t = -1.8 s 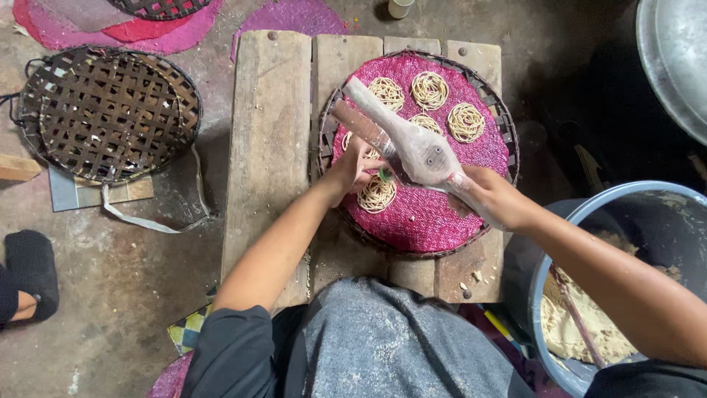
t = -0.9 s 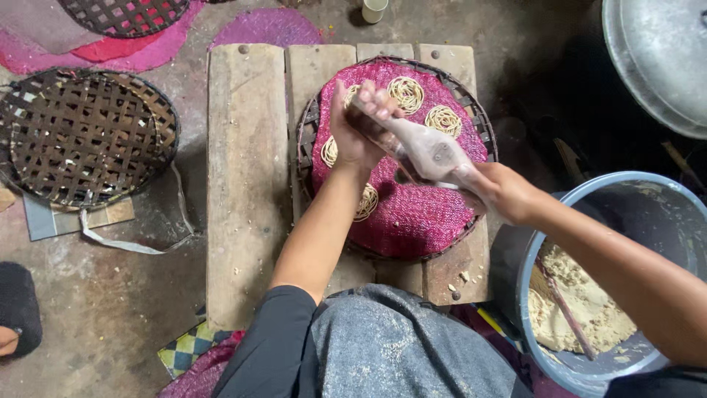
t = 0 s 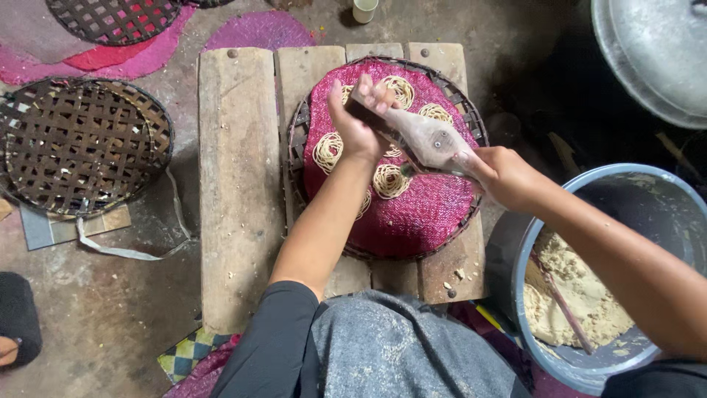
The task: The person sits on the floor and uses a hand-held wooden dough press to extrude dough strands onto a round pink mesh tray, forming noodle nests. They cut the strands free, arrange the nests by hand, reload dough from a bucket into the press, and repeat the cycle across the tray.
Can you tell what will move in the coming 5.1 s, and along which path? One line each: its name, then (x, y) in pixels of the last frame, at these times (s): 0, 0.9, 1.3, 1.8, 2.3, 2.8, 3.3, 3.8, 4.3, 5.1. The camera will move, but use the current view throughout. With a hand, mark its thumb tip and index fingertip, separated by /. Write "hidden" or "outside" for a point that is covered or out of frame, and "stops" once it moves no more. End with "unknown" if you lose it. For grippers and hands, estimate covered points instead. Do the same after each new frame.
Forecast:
wooden dough press: (431, 144) (463, 136) (482, 159) (502, 146) (517, 138) (537, 125) (570, 147) (611, 189) (610, 196) (612, 197)
left hand: (335, 77)/(363, 99) (391, 158)/(388, 134) (400, 73)/(430, 99) (419, 71)/(442, 99) (436, 64)/(456, 87) (460, 99)/(478, 125) (469, 164)/(479, 150) (457, 170)/(467, 158) (438, 167)/(458, 146) (332, 216)/(309, 188)
right hand: (462, 157)/(458, 166) (493, 153)/(473, 167) (516, 171)/(508, 210) (536, 154)/(533, 184) (551, 147)/(541, 168) (570, 142)/(550, 167) (597, 183)/(573, 197) (641, 232)/(582, 220) (638, 236)/(583, 229) (624, 244)/(571, 231)

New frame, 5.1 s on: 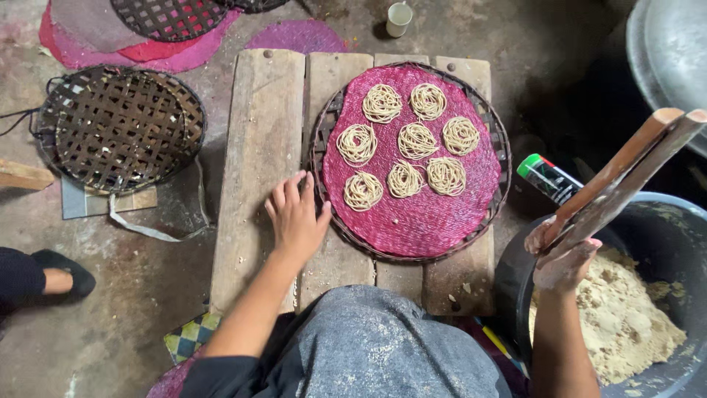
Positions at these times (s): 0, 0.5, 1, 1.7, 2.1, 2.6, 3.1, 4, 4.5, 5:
wooden dough press: (591, 208) (399, 300) (341, 390) (388, 286) (393, 265) (373, 260) (352, 242) (361, 259) (361, 255) (281, 238)
left hand: (328, 207)/(309, 179) (398, 305)/(418, 269) (357, 358)/(347, 345) (363, 317)/(379, 308) (378, 308)/(387, 273) (359, 299)/(362, 263) (346, 288)/(354, 240) (379, 291)/(382, 253) (376, 272)/(372, 209) (290, 284)/(292, 260)
right hand: (597, 253)/(553, 239) (432, 342)/(444, 296) outside/(421, 375) (489, 282)/(493, 259) (442, 309)/(456, 258) (460, 312)/(482, 282) (445, 278)/(453, 265) (454, 225)/(443, 214) (371, 305)/(358, 283) (585, 396)/(571, 359)

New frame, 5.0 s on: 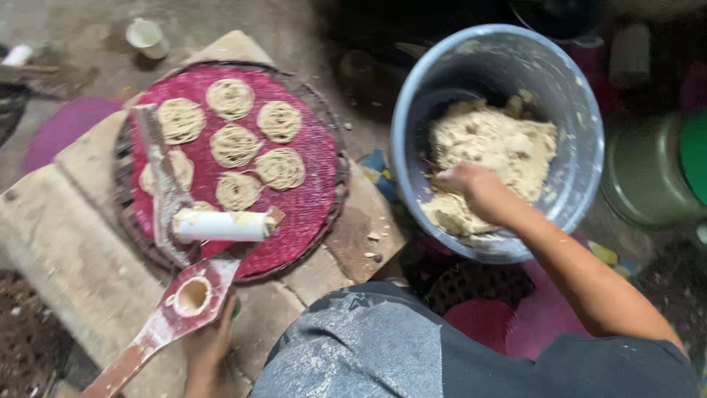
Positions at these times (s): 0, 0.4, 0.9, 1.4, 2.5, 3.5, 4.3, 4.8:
wooden dough press: (194, 276) (231, 243) (247, 238) (233, 243) (416, 117) (359, 130) (250, 194) (176, 247)
rolled piece of dough: (447, 212) (441, 205) (431, 178) (420, 172) hidden hidden (353, 130) (164, 232)
left hand: (233, 299)/(220, 283) (263, 279)/(272, 263) (281, 272)/(281, 258) (270, 279)/(277, 262) (435, 149)/(436, 141) (376, 165)/(373, 155) (241, 179)/(267, 150) (231, 240)/(181, 199)
right hand: (461, 191)/(437, 177) (464, 218)/(441, 206) (432, 186)/(425, 171) (418, 179)/(412, 163) (442, 149)/(413, 149) (432, 95)/(399, 95) (383, 135)/(388, 15) (203, 235)/(152, 186)

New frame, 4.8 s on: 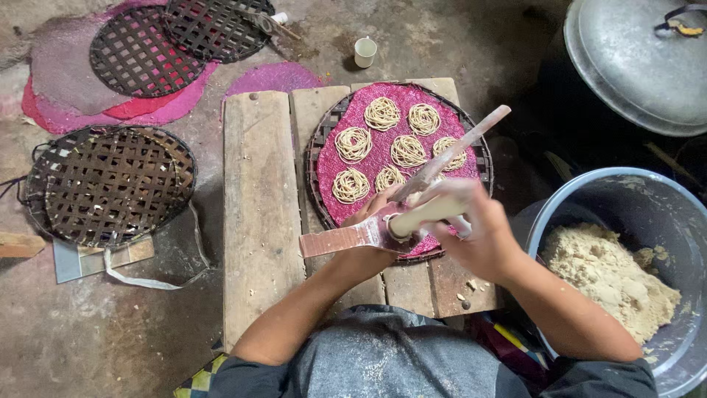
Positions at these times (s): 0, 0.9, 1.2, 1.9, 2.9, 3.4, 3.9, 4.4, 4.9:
wooden dough press: (389, 221) (451, 221) (459, 242) (410, 242) (404, 183) (401, 180) (409, 178) (428, 172) (469, 227)
rolled piece of dough: (426, 213) (423, 221) (425, 244) hidden hidden hidden hidden hidden hidden
left hand: (421, 237)/(413, 198) (438, 261)/(444, 239) (440, 284)/(458, 239) (414, 275)/(422, 234) (304, 135)/(317, 122) (298, 130)/(319, 125) (308, 119)/(330, 116) (357, 188)/(359, 170) (376, 159)/(413, 152)
right hand: (424, 225)/(433, 188) (586, 236)/(609, 190) (560, 231)/(528, 182) (469, 257)/(448, 191) (451, 188)/(439, 206) (439, 193)/(435, 227) (447, 188)/(436, 200) (462, 189)/(446, 198) (511, 235)/(475, 270)

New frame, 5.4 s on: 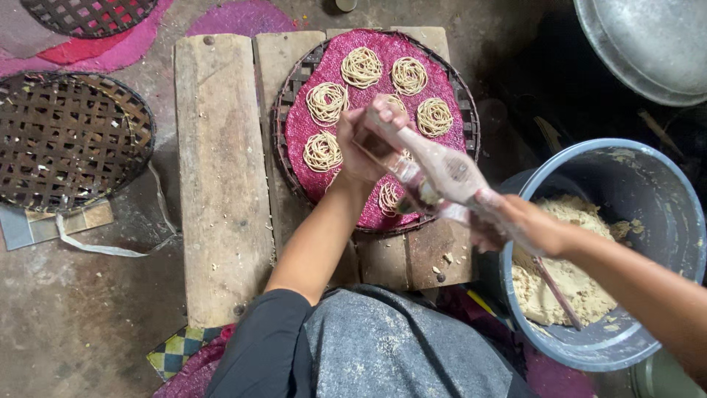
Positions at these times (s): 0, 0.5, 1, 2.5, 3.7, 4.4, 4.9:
wooden dough press: (444, 179) (453, 169) (464, 167) (264, 198) (167, 239) (195, 222) (175, 230)
light pink round mesh sheet: hidden hidden hidden outside (361, 86) (399, 4) (377, 127)
left hand: (360, 105)/(378, 112) (364, 98)/(383, 105) (395, 129)/(409, 149) (293, 185)/(285, 165) (220, 241)/(219, 228) (237, 223)/(236, 213) (226, 233)/(222, 222)
right hand: (483, 187)/(474, 231) (490, 180)/(481, 217) (500, 184)/(479, 200) outside (400, 143)/(399, 117) outside (446, 51)/(444, 50)

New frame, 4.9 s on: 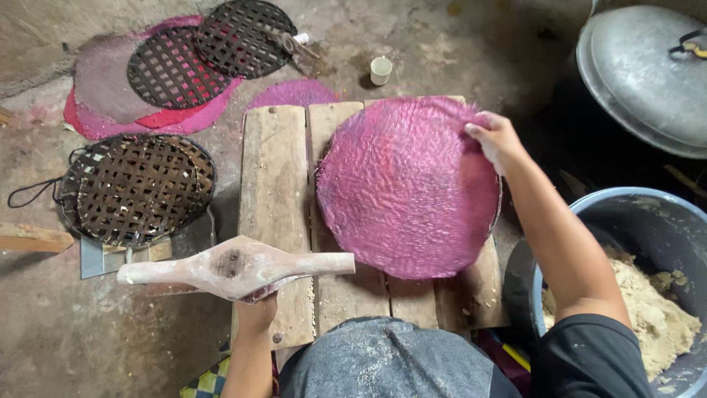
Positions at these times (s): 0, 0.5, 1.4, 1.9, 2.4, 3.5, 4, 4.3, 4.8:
wooden dough press: (235, 269) (277, 251) (388, 192) (383, 183) (395, 176) (376, 144) (365, 125) (371, 134) (377, 122)
left hand: (274, 274)/(272, 264) (308, 258)/(299, 242) (286, 146)/(307, 153) (288, 139)/(310, 149) (294, 134)/(318, 139) (278, 102)/(303, 112) (275, 93)/(298, 103) (283, 105)/(303, 114) (333, 117)/(355, 130)
right hand: (465, 125)/(463, 124) (463, 125)/(468, 105) (420, 202)/(423, 227) (411, 194)/(423, 220) (420, 185)/(428, 210) (408, 148)/(413, 175) (390, 131)/(399, 141) (395, 138)/(417, 164) (401, 125)/(404, 143)

